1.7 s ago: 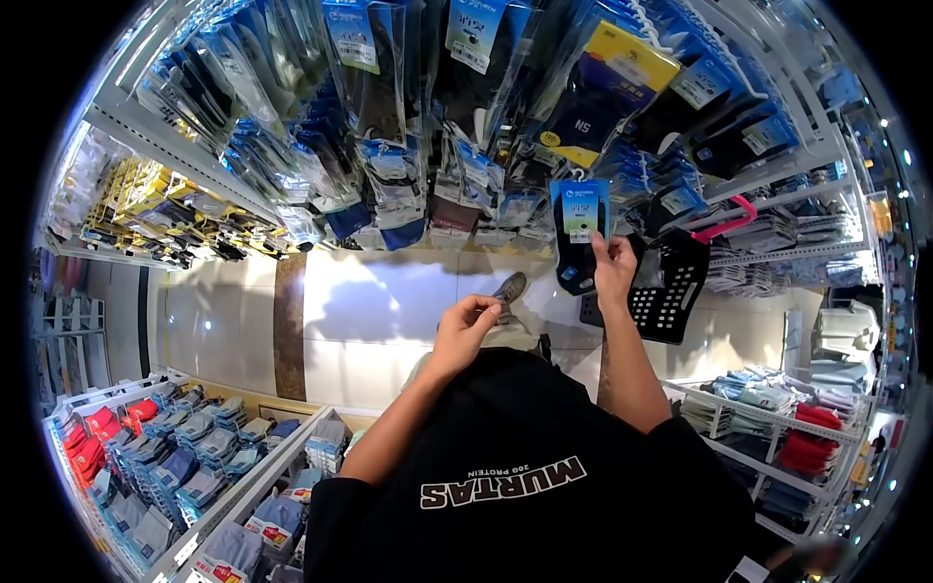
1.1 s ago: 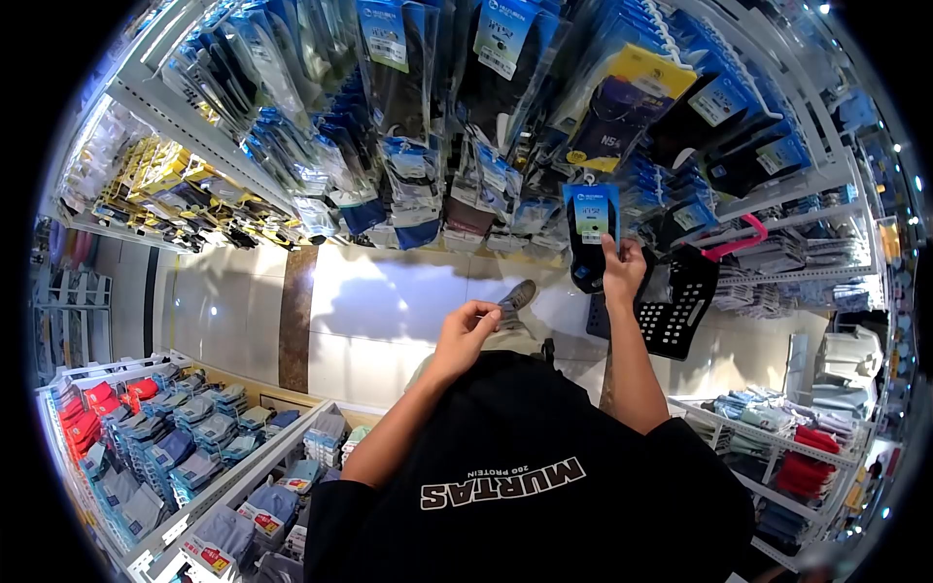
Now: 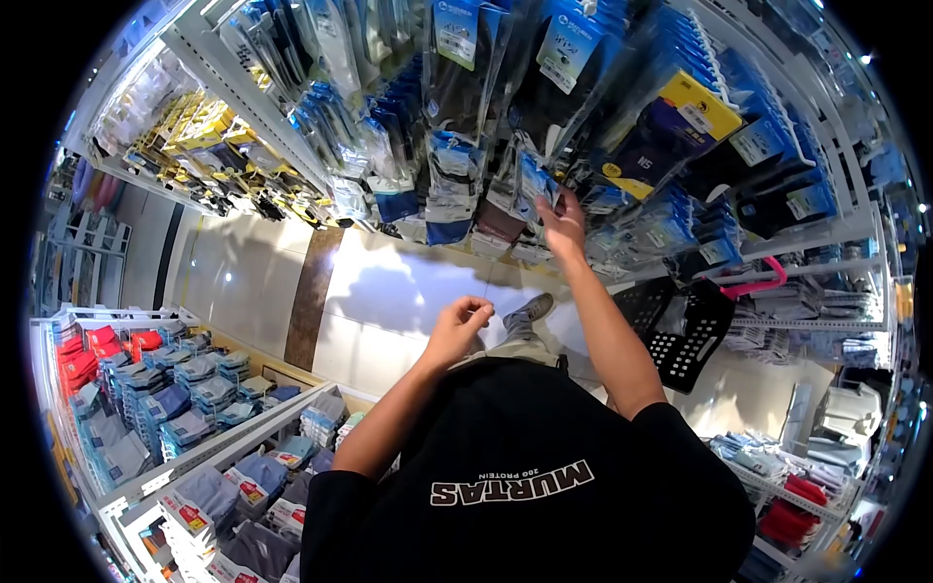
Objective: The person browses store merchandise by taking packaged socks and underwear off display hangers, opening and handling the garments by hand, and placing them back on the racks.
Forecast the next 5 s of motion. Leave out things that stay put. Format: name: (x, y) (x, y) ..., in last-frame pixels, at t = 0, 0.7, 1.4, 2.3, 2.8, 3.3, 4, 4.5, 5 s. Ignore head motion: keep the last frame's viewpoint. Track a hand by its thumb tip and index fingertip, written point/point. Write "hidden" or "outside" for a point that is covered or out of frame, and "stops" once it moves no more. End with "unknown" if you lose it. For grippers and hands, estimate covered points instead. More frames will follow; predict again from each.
black sock pack with blue and green card: (534, 187) (520, 283) (541, 278) (532, 172) stops
black sock pack with white heel patch: (555, 80) (555, 80) (555, 80) (555, 80) (556, 74) (579, 127) (564, 280) (555, 274) (566, 186)
left hand: (488, 310)/(490, 309) (507, 288)/(514, 289) (538, 320)/(529, 303) (509, 318)/(505, 315) (518, 321)/(516, 315) (505, 294)/(507, 293) (552, 323)/(560, 316) (539, 315)/(549, 310) (509, 290)/(512, 287)
right hand: (538, 198)/(549, 186) (567, 250)/(554, 243) (553, 257)/(547, 259) (557, 205)/(567, 197) (571, 90)/(586, 87) (625, 128)/(627, 113) (557, 265)/(543, 253) (559, 261)/(536, 254) (591, 196)/(607, 201)

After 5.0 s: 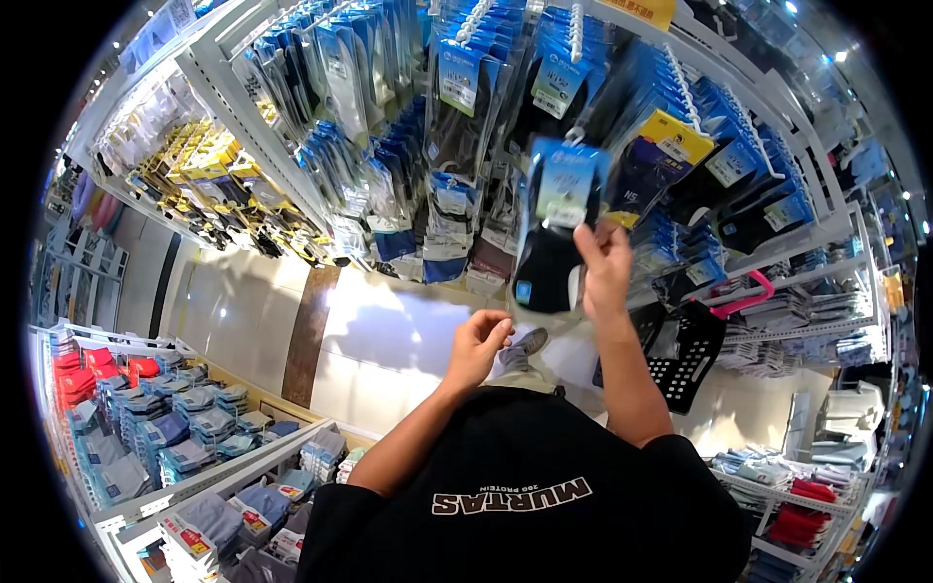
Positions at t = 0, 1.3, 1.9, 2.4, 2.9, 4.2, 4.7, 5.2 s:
black sock pack with white heel patch: (557, 223) (552, 118) stops
long black sock pack with blue header: (456, 105) (456, 105) (456, 108) (405, 202) (409, 246) (471, 110) (462, 98) (461, 103)
left hand: (508, 322)/(510, 319) (445, 331)/(449, 332) (384, 281)/(388, 285) (380, 251)/(402, 262) (390, 265)/(409, 271) (395, 282)/(401, 284) (391, 287)/(397, 291) (394, 293)/(398, 298)
right hand: (580, 230)/(594, 235) (470, 159)/(494, 135) (454, 138)/(463, 149) (417, 195)/(410, 194) (405, 243)/(400, 234) (489, 114)/(505, 118) (463, 125)/(486, 125) (464, 180)/(486, 166)

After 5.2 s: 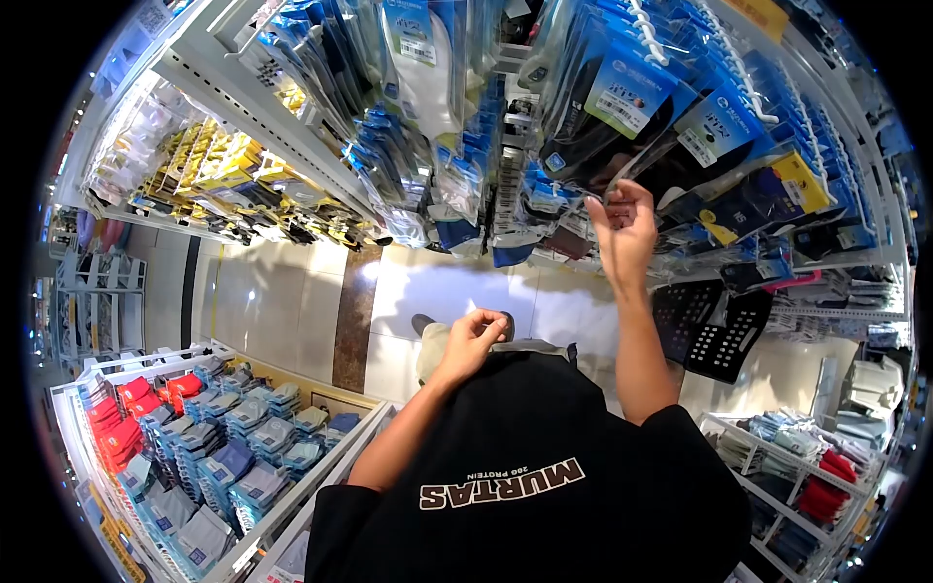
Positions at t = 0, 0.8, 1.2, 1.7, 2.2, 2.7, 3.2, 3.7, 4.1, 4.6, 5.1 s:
black sock pack with blue and green card: (548, 200) (542, 243) (533, 289) (544, 303) (569, 269) (557, 204) (540, 198) hidden hidden hidden hidden
small white sock pack with blue header: (459, 187) (459, 187) (459, 187) (459, 187) (459, 187) (459, 187) (459, 187) (452, 182) (440, 221) (375, 287) (359, 263)
left hand: (504, 320)/(505, 322) (482, 307)/(479, 302) (515, 316)/(515, 309) (540, 337)/(537, 309) (511, 332)/(509, 325) (497, 332)/(495, 326) (447, 322)/(445, 318) (355, 381)/(359, 383) (360, 342)/(361, 346) (342, 289)/(364, 294) (340, 310)/(343, 284)
right hand: (592, 201)/(615, 185) (560, 243)/(560, 237) (563, 249)/(551, 241) (537, 265)/(509, 270) (588, 245)/(582, 251) (568, 213)/(574, 218) (486, 242)/(492, 228) (453, 199)/(466, 188) (453, 222)/(460, 224) (404, 262)/(402, 257) (381, 255)/(375, 253)

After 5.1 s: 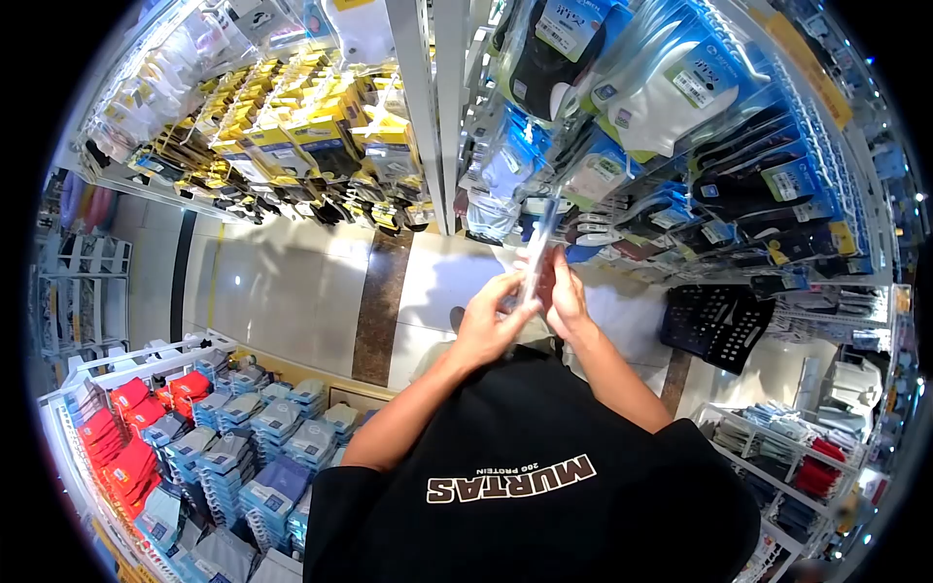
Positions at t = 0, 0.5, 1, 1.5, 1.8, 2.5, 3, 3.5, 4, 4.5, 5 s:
small white sock pack with blue header: (538, 255) (561, 283) (621, 222) (604, 185) stops
large white sock pack with blue header: (672, 95) (672, 95) (672, 95) (672, 95) (668, 95) (707, 219) (557, 280) (565, 288) (614, 224) (695, 121) (685, 95)
left hand: (534, 306)/(528, 276) (554, 312)/(551, 295) (535, 312)/(530, 304) (520, 309)/(515, 304) (536, 312)/(532, 304) (547, 288)/(557, 290) (554, 314)/(571, 292) (553, 307)/(561, 304) (520, 275)/(536, 284) (523, 289)/(528, 294) (508, 289)/(514, 297)
right hand: (559, 250)/(533, 245) (573, 260)/(558, 257) (634, 208)/(640, 219) (654, 192)/(668, 187) (683, 128)/(698, 126) (743, 241)/(743, 231) (571, 261)/(568, 253) (569, 268)/(537, 269) (639, 223)/(648, 216) (728, 137)/(730, 131) (617, 125)/(640, 109)

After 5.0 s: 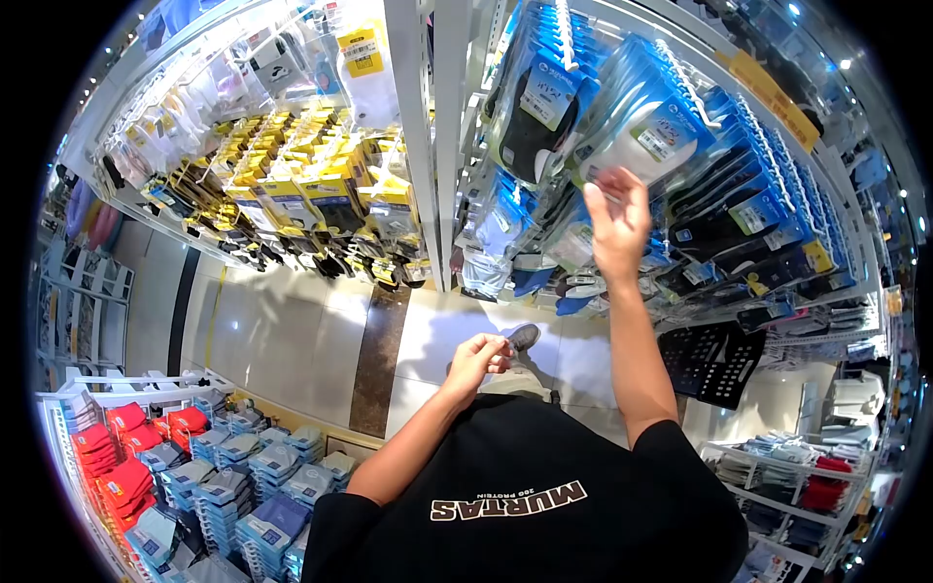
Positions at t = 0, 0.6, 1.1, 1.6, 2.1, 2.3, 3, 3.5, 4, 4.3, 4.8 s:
black low-cut sock pack with white heel: (539, 117) (537, 152) (547, 203) (530, 321) (529, 293) (571, 204) (538, 119) stops
pale blue-white ankle sock pack: (500, 226) (500, 226) (500, 226) (500, 226) (500, 226) (500, 226) (500, 226) (498, 226) (503, 327) (504, 331) (547, 295)
left hand: (500, 338)/(506, 345) (479, 337)/(486, 342) (501, 324)/(516, 324) (515, 335)/(529, 334) (521, 335)/(523, 327) (492, 329)/(494, 330) (487, 338)/(490, 342) (481, 339)/(486, 342) (481, 338)/(487, 326) (500, 341)/(505, 334) (494, 351)/(499, 351)
right hand: (590, 186)/(610, 170) (561, 169)/(564, 175) (581, 224)/(585, 225) (533, 294)/(511, 279) (552, 273)/(545, 261) (597, 195)/(603, 192) (550, 180)/(563, 175) (517, 235)/(524, 237) (533, 277)/(523, 280) (534, 296)/(521, 293) (547, 256)/(527, 266)

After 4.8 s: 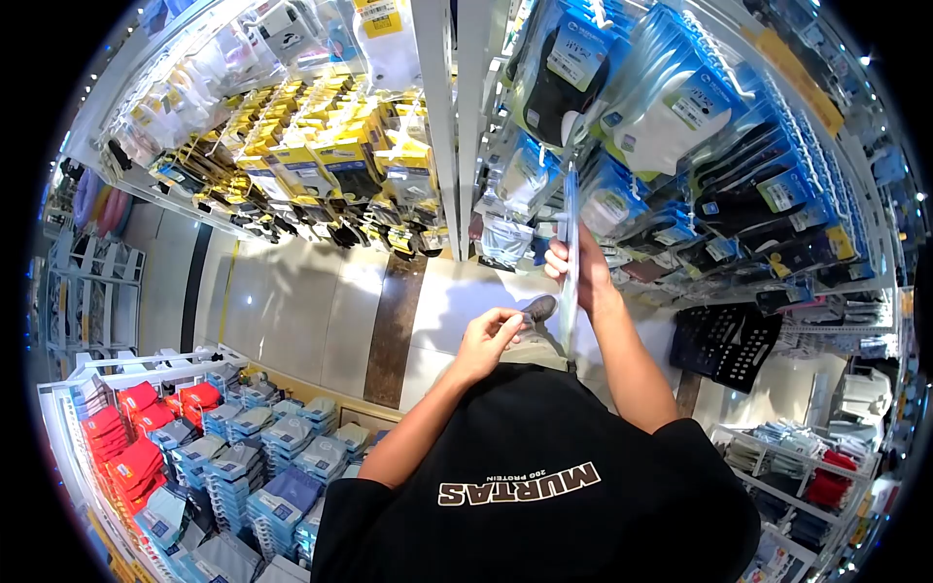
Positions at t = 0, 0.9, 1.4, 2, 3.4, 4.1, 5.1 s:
pale blue-white ankle sock pack: (570, 262) (537, 194) (537, 194) hidden hidden hidden hidden
gray underwear pack with light blue header: hidden hidden outside outside (276, 582) (260, 517) (248, 493)
left hand: (517, 318)/(522, 318) (428, 339)/(429, 345) (414, 417)/(416, 421) (369, 457)/(369, 454) (290, 568)/(292, 565) (268, 512)/(277, 512) (251, 509)/(249, 499)
right hand: (573, 221)/(553, 230) (551, 215)/(560, 208) (482, 316)/(482, 313) (424, 308)/(426, 310) outside (239, 527)/(246, 530) (246, 485)/(247, 487)

